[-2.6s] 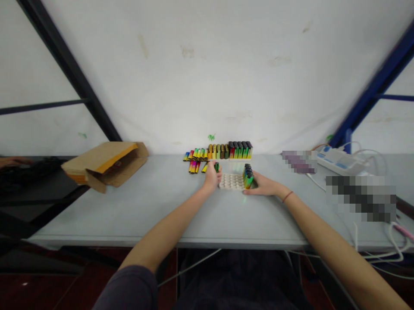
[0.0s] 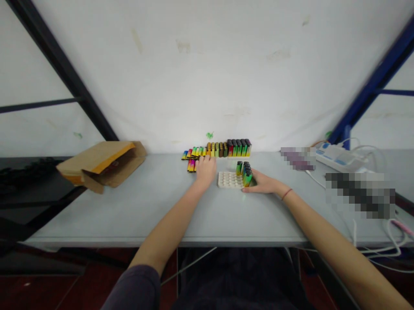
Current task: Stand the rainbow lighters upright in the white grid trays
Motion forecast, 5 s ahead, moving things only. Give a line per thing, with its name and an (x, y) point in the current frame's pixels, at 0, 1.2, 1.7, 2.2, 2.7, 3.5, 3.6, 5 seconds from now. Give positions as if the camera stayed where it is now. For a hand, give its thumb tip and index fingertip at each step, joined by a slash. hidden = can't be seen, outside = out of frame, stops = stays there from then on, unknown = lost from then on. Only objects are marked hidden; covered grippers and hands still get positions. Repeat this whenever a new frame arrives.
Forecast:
gold and yellow lighter: hidden (219, 163) (216, 167) (215, 167) (218, 168) (234, 170) (234, 171) (239, 172)
left hand: (216, 162)/(217, 160) (218, 151)/(221, 160) (214, 155)/(216, 168) (211, 159)/(215, 168) (215, 161)/(218, 169) (237, 170)/(238, 167) (237, 171)/(239, 168) (195, 164)/(192, 169)

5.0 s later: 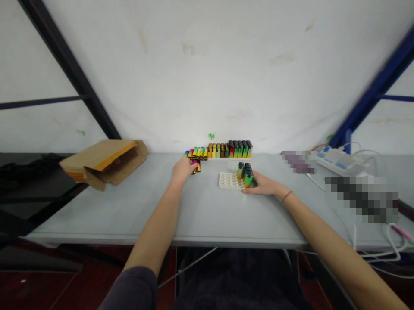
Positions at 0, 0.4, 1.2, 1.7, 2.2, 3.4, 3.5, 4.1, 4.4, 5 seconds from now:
red and yellow lighter: (199, 167) (199, 167) (205, 165) (210, 159) (215, 161) (212, 166) (213, 166) (212, 165) (229, 164) (239, 174)
left hand: (196, 164)/(193, 168) (196, 165)/(194, 167) (203, 166)/(203, 168) (209, 162)/(209, 157) (222, 160)/(216, 159) (210, 156)/(212, 167) (210, 155)/(213, 167) (210, 154)/(213, 165) (232, 163)/(232, 165) (240, 174)/(242, 168)

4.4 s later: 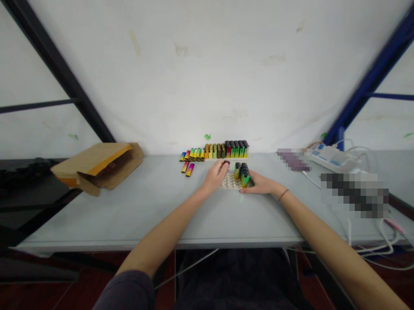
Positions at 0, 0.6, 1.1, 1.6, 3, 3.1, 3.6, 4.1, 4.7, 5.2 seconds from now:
red and yellow lighter: (225, 164) (236, 174) (237, 175) (237, 175) (237, 175) (237, 175) (237, 175) (237, 175) hidden hidden
purple and yellow lighter: (190, 170) (190, 170) (190, 170) (201, 170) (211, 166) (210, 166) (208, 165) (232, 172) (237, 176) (238, 178)
left hand: (229, 163)/(228, 166) (237, 174)/(238, 168) (212, 160)/(213, 162) (204, 169)/(201, 170) (208, 158)/(211, 167) (207, 158)/(211, 167) (205, 156)/(210, 165) (238, 174)/(238, 172) (240, 179)/(238, 173) (217, 163)/(219, 163)

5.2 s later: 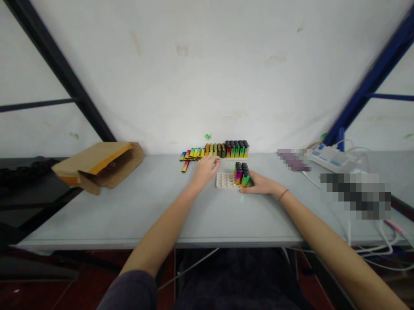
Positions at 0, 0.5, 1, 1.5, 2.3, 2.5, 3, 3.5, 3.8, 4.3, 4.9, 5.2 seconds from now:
red and yellow lighter: (185, 167) (192, 167) (205, 162) (213, 164) (211, 166) (211, 166) (210, 167) (233, 173) (239, 179) stops
left hand: (217, 163)/(219, 163) (191, 170)/(193, 169) (211, 164)/(207, 162) (213, 150)/(214, 164) (207, 157)/(212, 167) (207, 156)/(213, 167) (206, 158)/(215, 163) (240, 174)/(239, 172) (240, 180)/(242, 174) (222, 166)/(224, 165) (182, 164)/(183, 162) (182, 165)/(177, 166)

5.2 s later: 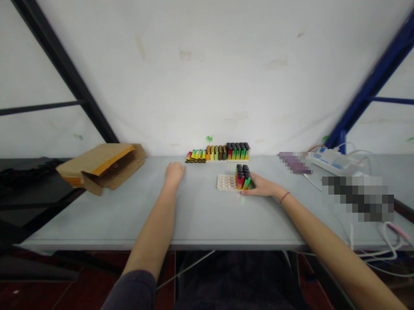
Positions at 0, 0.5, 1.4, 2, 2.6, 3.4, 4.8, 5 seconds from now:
blue and yellow lighter: (189, 158) (200, 156) (210, 165) (210, 167) (210, 168) (231, 169) stops
left hand: (183, 166)/(179, 167) (205, 158)/(204, 159) (207, 155)/(212, 166) unknown

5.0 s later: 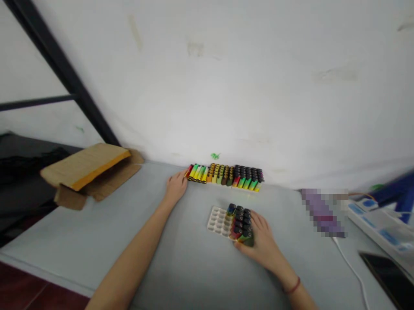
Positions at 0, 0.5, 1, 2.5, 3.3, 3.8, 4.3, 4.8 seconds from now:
blue and yellow lighter: hidden (185, 174) (190, 170) (206, 200) (208, 199) (228, 207) (231, 209) (231, 209)
left hand: (185, 176)/(189, 170) (183, 175)/(185, 172) (191, 172)/(190, 167) (205, 189)/(204, 203) (210, 189)/(209, 196) (231, 214)/(233, 209) (226, 209)/(231, 202) (185, 182)/(186, 183)

